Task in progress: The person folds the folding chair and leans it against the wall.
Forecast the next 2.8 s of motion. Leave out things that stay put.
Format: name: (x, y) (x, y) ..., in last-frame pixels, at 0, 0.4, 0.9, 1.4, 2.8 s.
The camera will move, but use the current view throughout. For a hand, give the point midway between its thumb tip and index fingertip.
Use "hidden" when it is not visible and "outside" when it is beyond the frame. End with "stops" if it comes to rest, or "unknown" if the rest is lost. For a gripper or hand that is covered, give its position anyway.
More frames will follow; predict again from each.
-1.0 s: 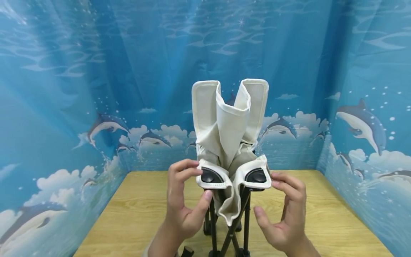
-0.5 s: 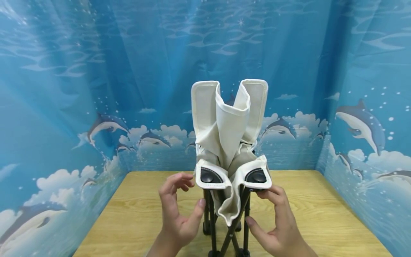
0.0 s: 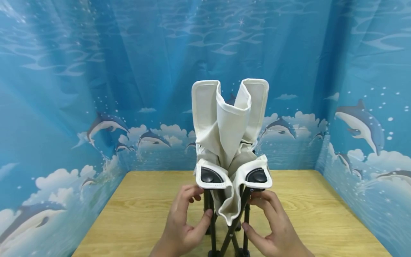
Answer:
left hand: (207, 202) (209, 206) (212, 211) (213, 219) (219, 232)
right hand: (244, 212) (241, 214) (239, 217) (240, 224) (239, 241)

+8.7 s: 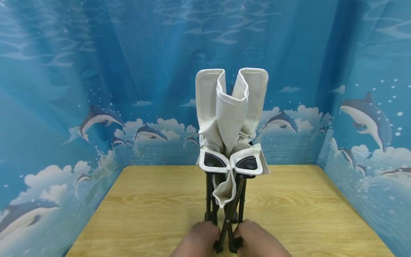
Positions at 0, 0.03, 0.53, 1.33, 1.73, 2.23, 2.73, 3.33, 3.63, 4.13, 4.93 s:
white fabric folding chair with black legs: (230, 147) (230, 147) (230, 145) (230, 141) (231, 141) (231, 139) (232, 136) (232, 135) (232, 134) (232, 131) (231, 129)
left hand: (211, 248) (210, 248) (212, 245) (214, 238) (214, 236) (215, 234) (216, 231) (216, 227) (216, 225) (217, 222) (218, 217)
right hand: (239, 252) (239, 252) (237, 249) (236, 242) (237, 241) (235, 238) (234, 234) (235, 230) (235, 228) (235, 225) (234, 221)

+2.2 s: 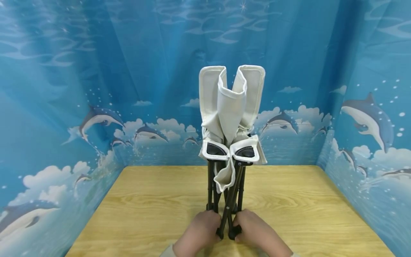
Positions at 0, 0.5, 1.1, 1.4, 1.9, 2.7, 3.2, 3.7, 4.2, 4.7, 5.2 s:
white fabric folding chair with black legs: (231, 139) (232, 136) (232, 135) (232, 134) (232, 132) (231, 129) (231, 128) (231, 127) (231, 125) stops
left hand: (215, 235) (216, 232) (216, 228) (216, 226) (217, 222) (218, 218) (218, 216) (218, 214) (218, 211) (219, 210) (219, 208)
right hand: (236, 239) (234, 235) (235, 231) (235, 229) (235, 226) (235, 221) (235, 219) (234, 217) (234, 215) (233, 212) (232, 210)

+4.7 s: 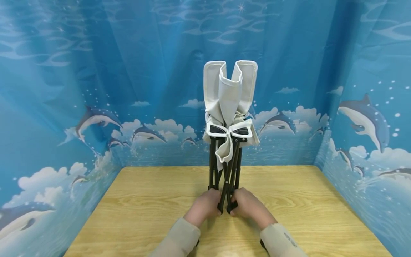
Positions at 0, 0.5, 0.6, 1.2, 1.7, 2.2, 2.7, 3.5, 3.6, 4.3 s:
left hand: (217, 211) (217, 209) (218, 208) (219, 205) (219, 202) (220, 201) (221, 199) stops
right hand: (231, 213) (231, 211) (231, 210) (231, 206) (231, 203) (230, 201) stops

